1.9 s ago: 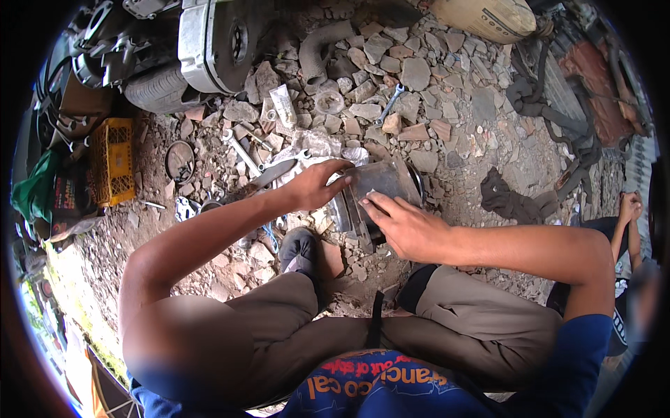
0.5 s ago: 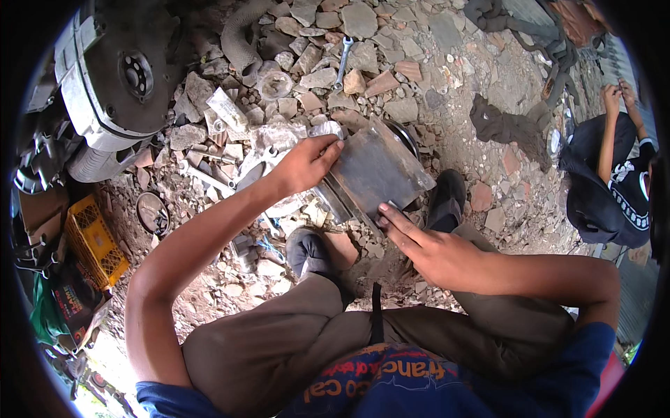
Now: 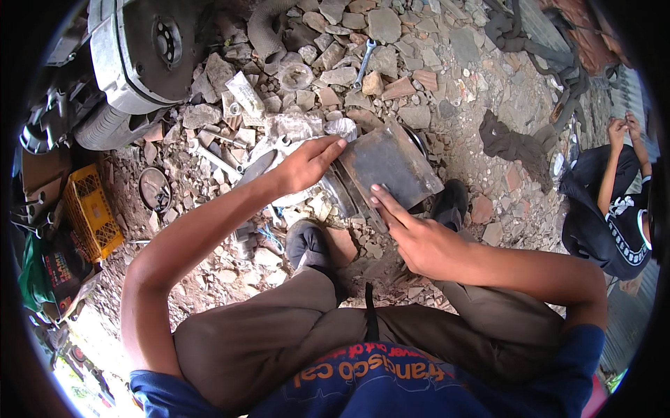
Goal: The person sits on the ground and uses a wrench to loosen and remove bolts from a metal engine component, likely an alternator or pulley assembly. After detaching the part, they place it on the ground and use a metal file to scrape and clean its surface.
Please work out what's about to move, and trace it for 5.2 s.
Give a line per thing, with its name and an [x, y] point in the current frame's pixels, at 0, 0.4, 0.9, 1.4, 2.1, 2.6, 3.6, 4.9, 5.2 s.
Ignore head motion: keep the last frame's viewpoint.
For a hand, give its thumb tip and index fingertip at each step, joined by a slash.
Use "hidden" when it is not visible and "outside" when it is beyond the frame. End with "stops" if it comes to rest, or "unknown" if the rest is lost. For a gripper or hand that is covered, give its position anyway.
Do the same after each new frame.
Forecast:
small folded piece of sandpaper: [382, 191] [378, 181] [390, 195] [376, 177] [383, 194] [367, 175] [365, 168] [366, 175] [373, 178]
left hand: [347, 145]/[340, 143] [355, 153]/[344, 141] [349, 158]/[341, 142] [351, 159]/[343, 146] [350, 159]/[347, 150] [353, 164]/[343, 145] [350, 164]/[343, 145] [354, 176]/[337, 145] [351, 174]/[337, 146]
right hand: [413, 246]/[387, 205] [413, 237]/[386, 200] [418, 245]/[393, 205] [414, 235]/[385, 193] [419, 241]/[388, 205] [408, 224]/[371, 188] [409, 223]/[372, 184] [410, 228]/[376, 189] [412, 234]/[381, 195]

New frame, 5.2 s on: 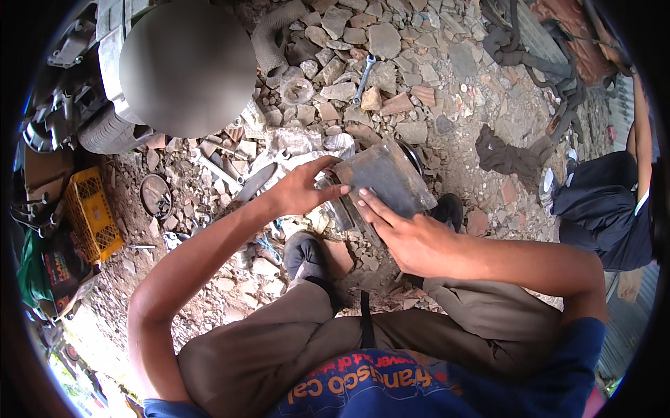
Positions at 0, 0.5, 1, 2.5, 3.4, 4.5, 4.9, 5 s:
small folded piece of sandpaper: [368, 193] [384, 217] [373, 204] [386, 219] [384, 214] [387, 213] [382, 209] [375, 195]
left hand: [348, 190]/[334, 162] [348, 221]/[341, 154] [346, 217]/[350, 151] [329, 201]/[357, 179] [339, 216]/[325, 165] [331, 191]/[330, 173] [329, 183]/[328, 176] [324, 166]/[325, 175]
right hand: [405, 247]/[375, 210] [417, 264]/[387, 225] [409, 254]/[381, 220] [407, 267]/[387, 238] [416, 262]/[386, 225] [421, 252]/[385, 221] [416, 251]/[384, 219] [413, 245]/[381, 214]

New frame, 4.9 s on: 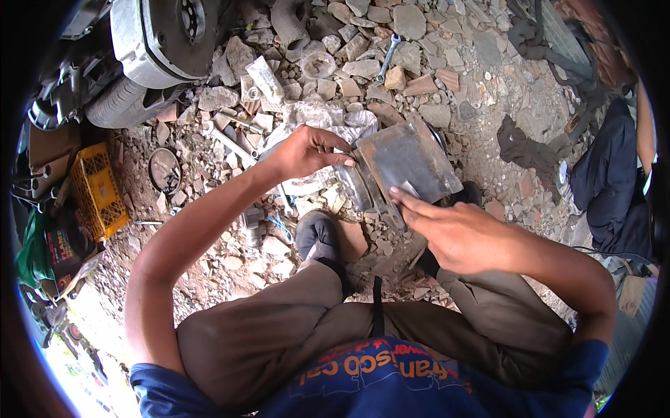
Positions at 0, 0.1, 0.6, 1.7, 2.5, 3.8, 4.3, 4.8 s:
small folded piece of sandpaper: [406, 190] [399, 175] [406, 184] [391, 160] [382, 148] [370, 135] [390, 155] [377, 141]
left hand: [350, 160]/[348, 153] [346, 142]/[345, 152] [339, 125]/[346, 150] [363, 125]/[358, 135] [359, 121]/[359, 133] [350, 141]/[358, 132] [355, 136]/[369, 134] [350, 105]/[368, 133]
right hand: [438, 237]/[407, 201] [435, 230]/[405, 195] [441, 229]/[405, 193] [426, 198]/[388, 170] [423, 191]/[384, 162] [404, 169]/[371, 142] [415, 197]/[387, 161] [410, 191]/[380, 156]

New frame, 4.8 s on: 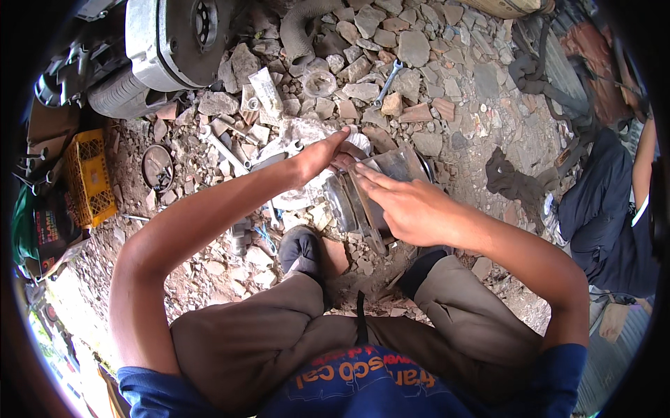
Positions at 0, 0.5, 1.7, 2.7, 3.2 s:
small folded piece of sandpaper: [370, 166] [380, 186] [423, 225] [387, 214] [392, 237]
left hand: [347, 127]/[361, 155] [345, 124]/[365, 152] [338, 165]/[356, 162] [326, 253]/[328, 235] [320, 221]/[318, 209]
right hand: [396, 217]/[371, 181] [407, 220]/[374, 191] [422, 230]/[431, 217] [380, 203]/[385, 197] [387, 212]/[392, 201]

